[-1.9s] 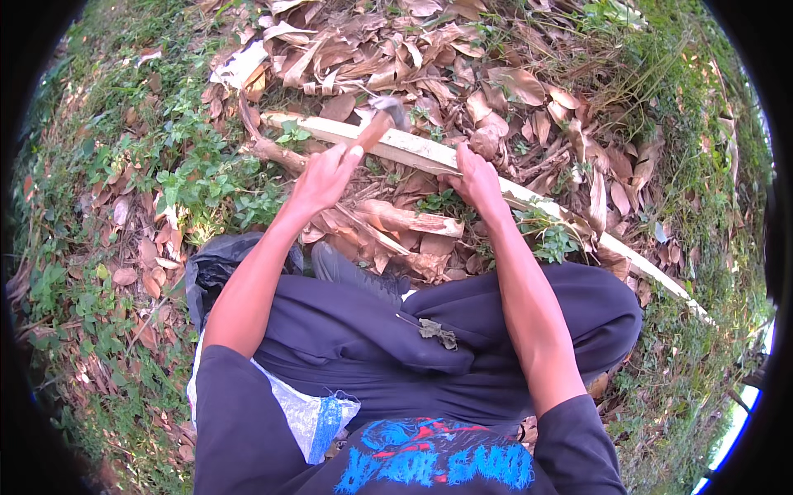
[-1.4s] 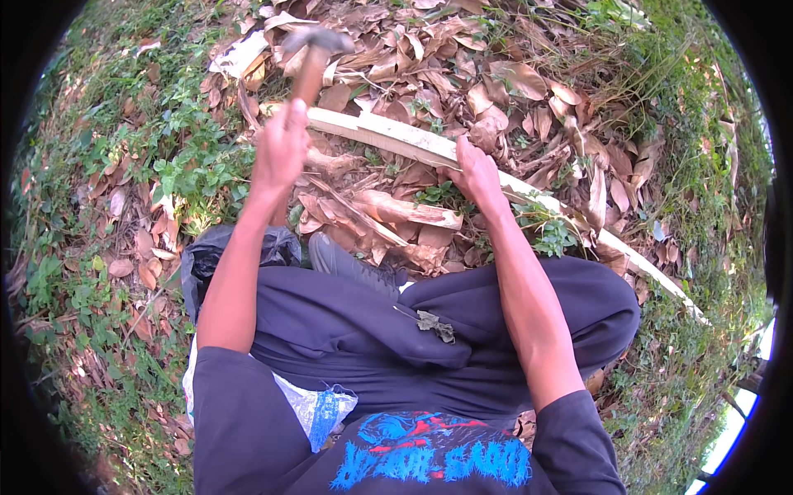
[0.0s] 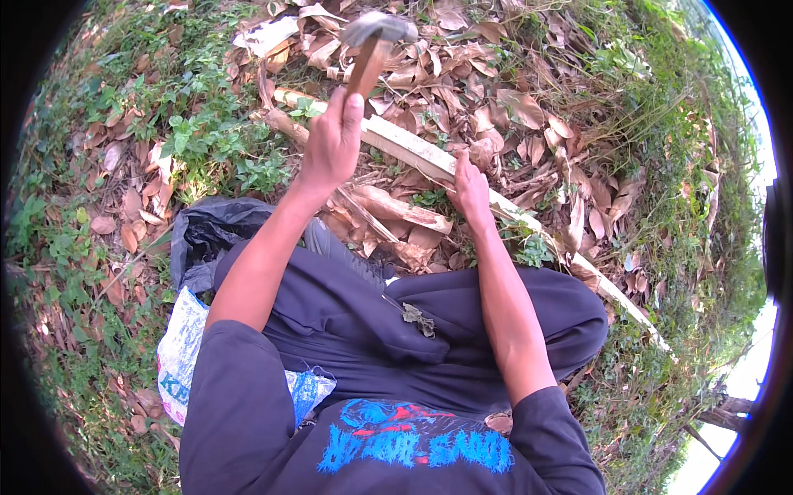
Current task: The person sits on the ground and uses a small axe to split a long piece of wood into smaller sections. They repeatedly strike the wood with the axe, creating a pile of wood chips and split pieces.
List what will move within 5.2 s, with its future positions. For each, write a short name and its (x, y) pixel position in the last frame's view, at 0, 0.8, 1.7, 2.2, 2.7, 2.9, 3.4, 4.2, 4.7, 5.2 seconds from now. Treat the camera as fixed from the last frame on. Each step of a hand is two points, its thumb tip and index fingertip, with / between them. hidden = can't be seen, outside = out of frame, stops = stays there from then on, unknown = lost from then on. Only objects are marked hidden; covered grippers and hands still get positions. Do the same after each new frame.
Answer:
claw hammer with wooden handle: (358, 87) (363, 104) (288, 104) (312, 123) (420, 187) (437, 216) (466, 218) (460, 224) stops
black plastic bag: (211, 238) (211, 238) (211, 238) (211, 238) (211, 238) (211, 238) (233, 233) (226, 235) (231, 230) (231, 229)
left hand: (355, 96)/(361, 110) (361, 108)/(351, 122) (295, 98)/(295, 114) (318, 106)/(320, 125) (428, 191)/(432, 193) (453, 240)/(440, 210) (232, 231)/(239, 228) (218, 234)/(219, 229) (240, 228)/(234, 227) (238, 226)/(230, 224)
right hand: (443, 183)/(461, 151) (437, 181)/(456, 161) (428, 363)/(418, 338) outside (428, 255)/(448, 215) (426, 251)/(438, 213) (451, 237)/(455, 242) (444, 241)/(450, 244) stops

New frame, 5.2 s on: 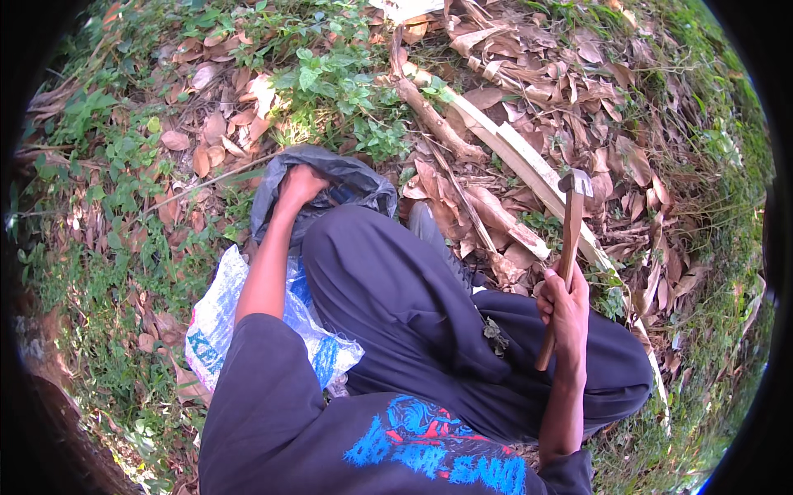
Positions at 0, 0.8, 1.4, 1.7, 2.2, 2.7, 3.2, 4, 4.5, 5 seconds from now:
claw hammer with wooden handle: (567, 260) (569, 260) (573, 257) (572, 258) (569, 260) (567, 262) (602, 210) (555, 155) (550, 158) (554, 152)
small metal nail: hidden hidden (495, 83) (499, 111) (500, 118) (502, 124) (511, 125) (504, 127) stops
left hand: (325, 184)/(316, 179) (310, 163)/(306, 165) (494, 85)/(494, 85) (498, 112)/(500, 108) (499, 119)/(499, 116) (500, 124)/(498, 122) (507, 130)/(505, 124) (502, 131)/(499, 127) stops
right hand: (549, 269)/(552, 276) (551, 267)/(554, 272) (553, 268)/(555, 269) (553, 270)/(554, 273) (550, 272)/(552, 273) (548, 272)/(551, 274) (591, 220)/(588, 225) (546, 157)/(555, 165) stops

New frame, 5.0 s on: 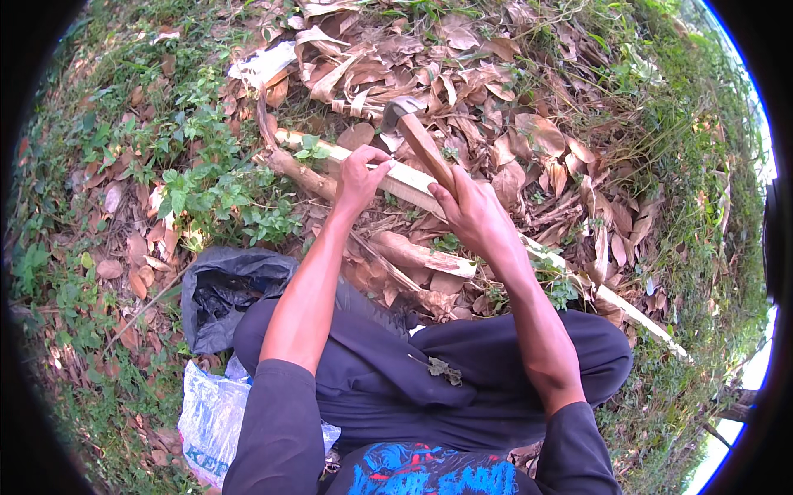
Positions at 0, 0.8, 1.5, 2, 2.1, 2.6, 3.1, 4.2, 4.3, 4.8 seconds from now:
claw hammer with wooden handle: (441, 173) (435, 181) (432, 190) (435, 186) (436, 184) (439, 179) (436, 178) (432, 171) (434, 173) (436, 181)

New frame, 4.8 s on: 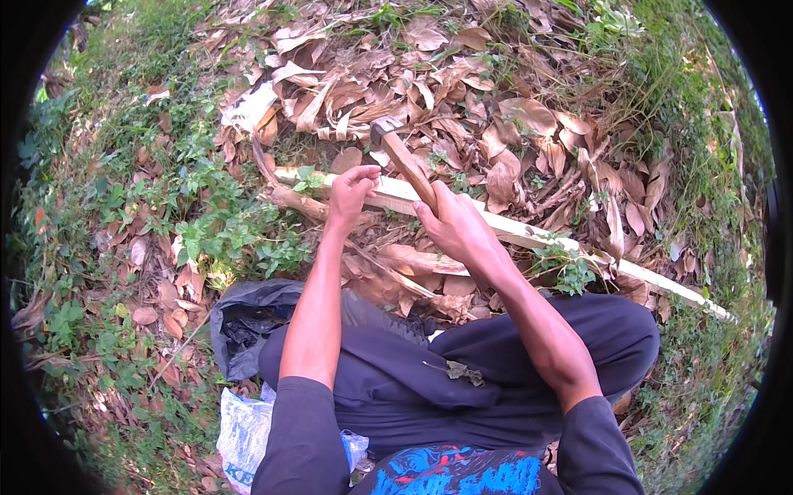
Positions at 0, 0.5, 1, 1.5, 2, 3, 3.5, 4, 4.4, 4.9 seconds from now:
claw hammer with wooden handle: (424, 188) (424, 190) (423, 192) (428, 176) (431, 170) (424, 190) (428, 191) (429, 181) (423, 183) (427, 177)
left hand: (371, 181)/(379, 169) (383, 182)/(382, 175) stops
right hand: (419, 203)/(435, 201) (420, 206)/(437, 204) (421, 207)/(438, 206) (423, 192)/(443, 195) (422, 182)/(443, 191) (420, 203)/(441, 208) (422, 202)/(444, 204) (422, 193)/(445, 197) stops

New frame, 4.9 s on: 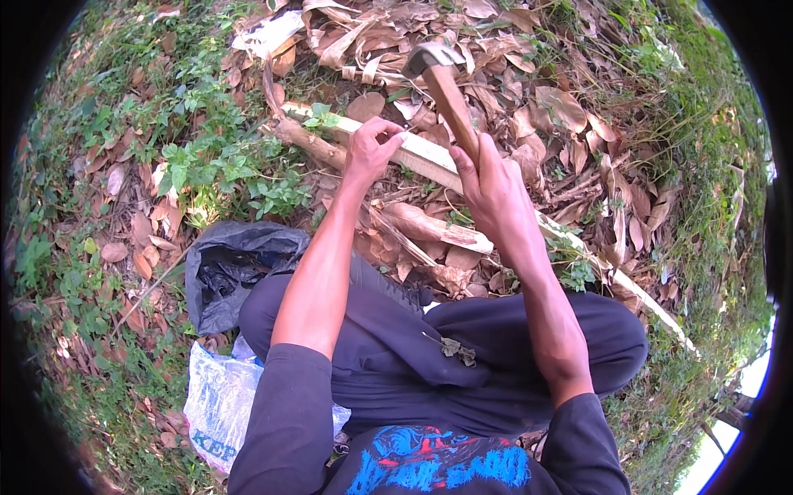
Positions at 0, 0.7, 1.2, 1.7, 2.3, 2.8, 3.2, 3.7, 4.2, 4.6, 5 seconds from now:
claw hammer with wooden handle: (467, 140) (457, 166) (453, 166) (466, 151) (459, 145) (463, 149) (496, 144) (500, 142) (503, 143) (515, 146) (531, 155)
long pale wood strip with short block attached: (544, 224) (544, 224) (544, 224) (544, 224) (544, 224) (550, 226) (575, 249) (529, 220) (529, 220) (543, 223) (520, 219)
small metal nail: (406, 131) (409, 129) (413, 128) (412, 131) (409, 133) (421, 123) (421, 123) hidden hidden hidden hidden
short thick brown branch: (321, 150) (321, 150) (321, 150) (321, 150) (321, 150) (321, 150) (321, 150) (327, 155) (231, 150) (261, 150) (261, 150)
left hand: (405, 136)/(402, 132) (401, 138)/(404, 128) (408, 133)/(407, 128) (409, 134)/(408, 128) (406, 141)/(405, 133) (402, 164)/(408, 132) (404, 159)/(412, 131) (333, 167)/(352, 153) (214, 149)/(226, 136) (353, 151)/(373, 126) (368, 148)/(384, 126)
right hand: (457, 151)/(477, 166) (450, 169)/(468, 178) (445, 172)/(465, 180) (460, 152)/(475, 165) (453, 156)/(471, 165) (457, 159)/(473, 167) (483, 148)/(496, 168) (489, 147)/(498, 169) (492, 149)/(499, 172) (500, 154)/(506, 175) (519, 163)/(526, 187)

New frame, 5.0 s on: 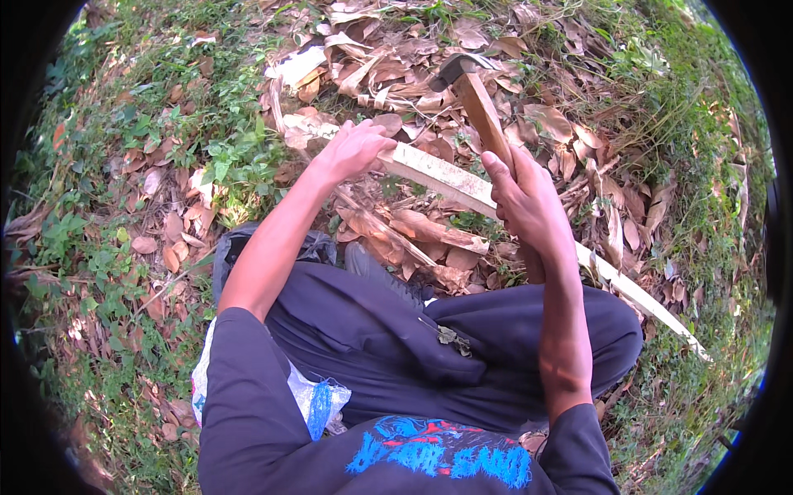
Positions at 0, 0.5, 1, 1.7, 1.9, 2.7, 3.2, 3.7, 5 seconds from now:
claw hammer with wooden handle: (497, 150) (475, 174) (475, 215) (468, 212) (466, 210) (461, 197) (453, 198) (453, 189) (446, 190)
long pale wood strip with short block attached: (496, 205) (480, 226) (503, 223) (506, 228) (514, 234) (484, 217) stops
left hand: (376, 164)/(389, 144) (368, 194)/(382, 174) (383, 172)/(396, 158) (381, 191)/(395, 172) (384, 191)/(394, 170) (371, 158)/(362, 161) stops
right hand: (485, 155)/(498, 179) (466, 179)/(481, 197) (467, 219)/(479, 226) (461, 220)/(475, 224) (457, 210)/(467, 203) (455, 206)/(465, 206) (447, 201)/(459, 194) (445, 195)/(457, 194) (441, 192)/(454, 192)

